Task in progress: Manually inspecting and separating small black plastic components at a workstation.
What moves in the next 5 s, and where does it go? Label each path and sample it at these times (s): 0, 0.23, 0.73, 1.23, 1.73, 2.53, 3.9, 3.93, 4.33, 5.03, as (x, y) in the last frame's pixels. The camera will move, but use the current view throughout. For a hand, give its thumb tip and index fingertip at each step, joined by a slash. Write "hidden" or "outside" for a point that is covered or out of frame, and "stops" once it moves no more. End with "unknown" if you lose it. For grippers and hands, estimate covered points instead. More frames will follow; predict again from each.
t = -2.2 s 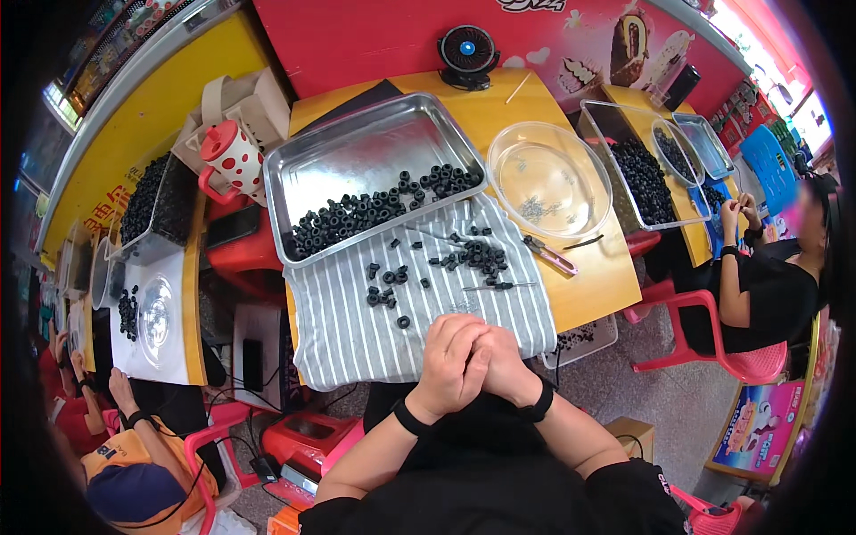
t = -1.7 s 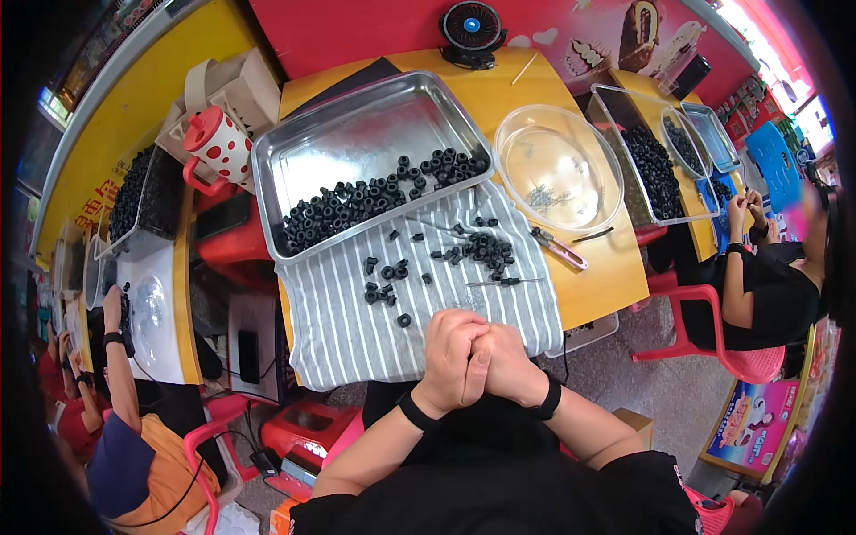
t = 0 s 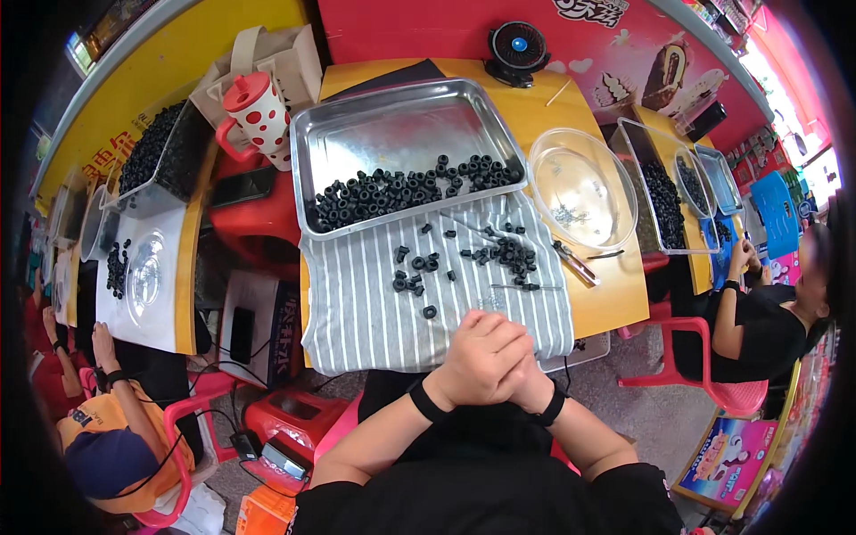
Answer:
left hand: (521, 363)/(529, 342) (535, 375)/(543, 348) (540, 375)/(540, 359) (497, 346)/(502, 327) (494, 373)/(490, 357) unknown
right hand: (477, 360)/(469, 335) (482, 359)/(477, 336) (477, 351)/(476, 339) (485, 337)/(490, 337) (491, 354)/(486, 365) (600, 325)/(592, 321) (522, 364)/(525, 353) (519, 357)/(522, 347) (495, 320)/(495, 311) (489, 312)/(487, 306)

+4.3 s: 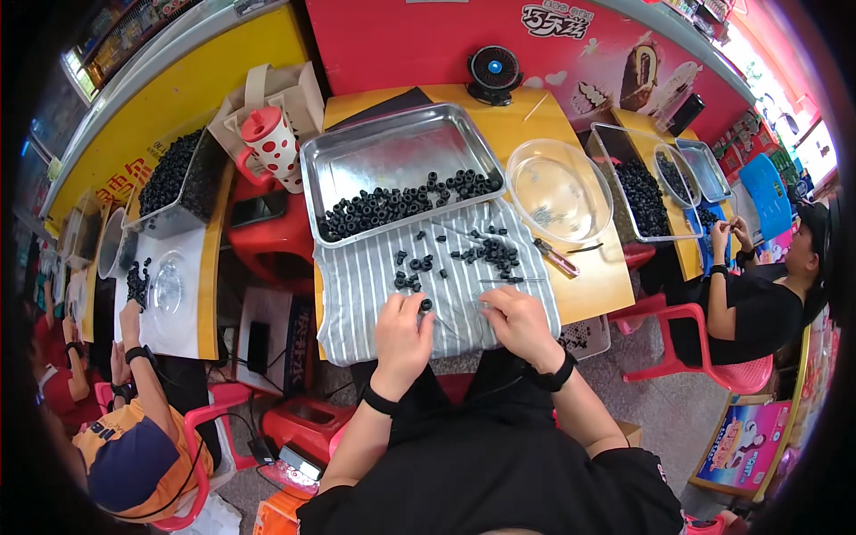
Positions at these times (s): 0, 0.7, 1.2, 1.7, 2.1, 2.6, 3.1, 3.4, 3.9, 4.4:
black plastic ring: (425, 305) (437, 304) (453, 316) (453, 317) (441, 312) (440, 313) (442, 315) (444, 318) (451, 325) (451, 320)
left hand: (428, 314)/(422, 296) (433, 308)/(438, 295) (444, 315)/(458, 301) (448, 321)/(457, 300) (437, 319)/(442, 301) (435, 321)/(440, 303) (434, 319)/(440, 304) (438, 322)/(444, 308) (445, 331)/(450, 317) (445, 327)/(457, 311)
right hand: (486, 311)/(486, 303) (480, 303)/(478, 298) (466, 313)/(462, 306) (466, 324)/(459, 312) (465, 308)/(461, 294) (452, 279)/(453, 275) (456, 322)/(456, 315) (453, 324)/(454, 317) (455, 336)/(462, 329) (453, 329)/(463, 325)

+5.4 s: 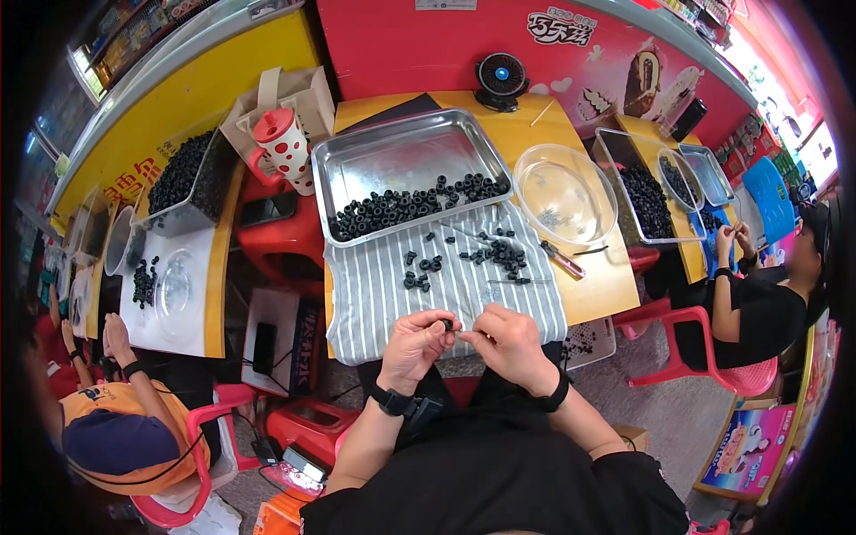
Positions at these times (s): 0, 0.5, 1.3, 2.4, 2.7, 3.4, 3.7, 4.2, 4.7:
black plastic ring: (448, 325) (450, 329) (467, 329) hidden hidden hidden hidden hidden hidden
left hand: (438, 324)/(451, 315) (439, 327)/(456, 303) (453, 324)/(458, 325) (496, 319)/(498, 305) (480, 317)/(485, 307) (483, 311)/(487, 295) (457, 357)/(471, 332) outside (466, 402)/(481, 390)
right hand: (466, 335)/(482, 335) (460, 337)/(456, 318) (472, 336)/(469, 324) (457, 333)/(454, 320) (456, 335)/(453, 329) (460, 327)/(458, 321) (566, 281)/(563, 271) (539, 298)/(541, 284) (424, 290)/(420, 280)

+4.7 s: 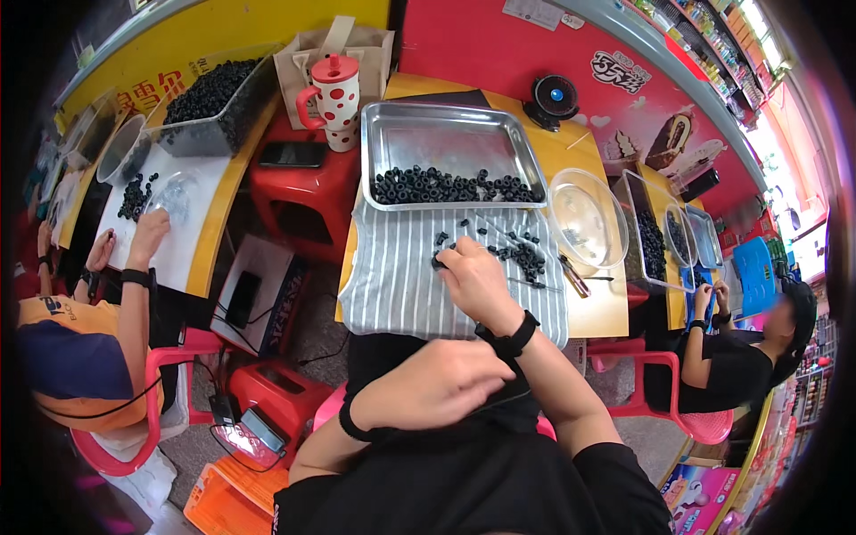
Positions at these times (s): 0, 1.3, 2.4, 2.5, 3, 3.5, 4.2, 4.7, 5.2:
small black plastic insert: hidden hidden hidden hidden hidden hidden (535, 281) (534, 290) (549, 294)
left hand: (492, 386)/(510, 376) (443, 319)/(452, 316) (449, 310)/(461, 303) (448, 310)/(460, 303) (449, 309)/(462, 300) (451, 318)/(464, 308) (446, 323)/(459, 313) (442, 321)/(453, 312) unknown
right hand: (445, 273)/(444, 263) (477, 290)/(477, 277) (513, 306)/(513, 299) (510, 306)/(509, 299) (510, 305)/(512, 300) (462, 326)/(470, 325) (544, 288)/(547, 283) (536, 295)/(543, 289) (548, 300)/(555, 297)

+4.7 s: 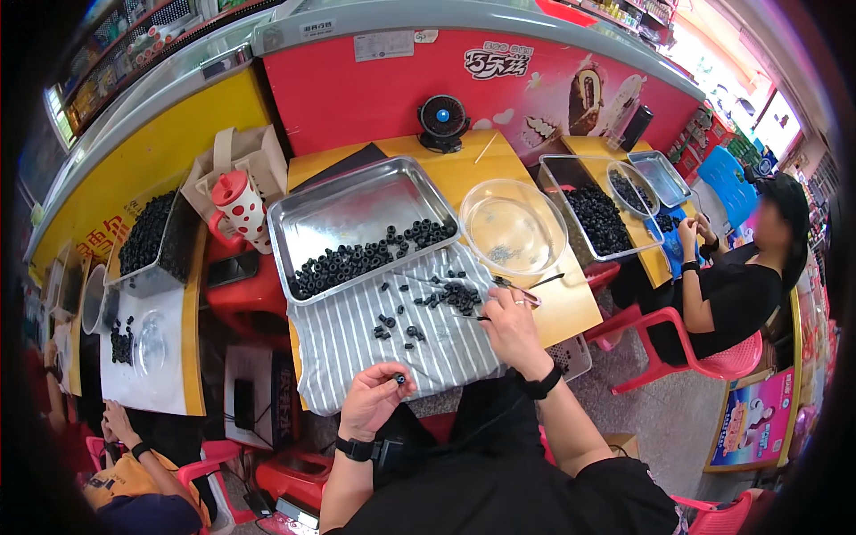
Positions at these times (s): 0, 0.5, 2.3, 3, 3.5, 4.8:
black plastic ring: (400, 379) hidden (411, 367) (424, 372) (426, 376) (426, 388)
small black plastic insert: (481, 318) (497, 318) (444, 358) (431, 369) (432, 372) hidden
right hand: (486, 323)/(490, 315) (498, 324)/(503, 318) (441, 363)/(439, 356) (434, 375)/(430, 368) (439, 379)/(435, 373) (437, 396)/(438, 389)

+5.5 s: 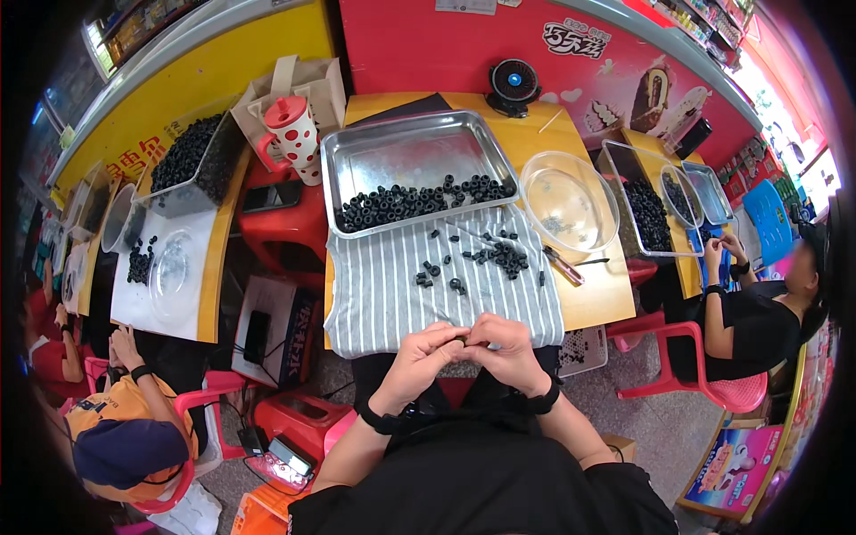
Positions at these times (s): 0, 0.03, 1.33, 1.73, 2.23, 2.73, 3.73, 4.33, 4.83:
black plastic ring: (463, 340) (463, 339) hidden (484, 324) hidden hidden hidden hidden hidden
black plastic ring: (455, 284) (455, 284) (455, 284) (455, 284) (455, 284) (451, 289) (434, 316) stops
left hand: (460, 346)/(471, 332) (461, 347)/(472, 332) (440, 325)/(454, 318) (454, 330)/(467, 310) (413, 309)/(427, 308) (424, 311)/(432, 306) (428, 319)/(433, 306) stops
right hand: (462, 353)/(472, 346) (461, 353)/(472, 346) (461, 347)/(463, 330) (493, 331)/(495, 314) (553, 279)/(557, 264) (451, 299)/(458, 290) (460, 311)/(460, 304) (507, 297)/(505, 289) (501, 297)/(501, 294)

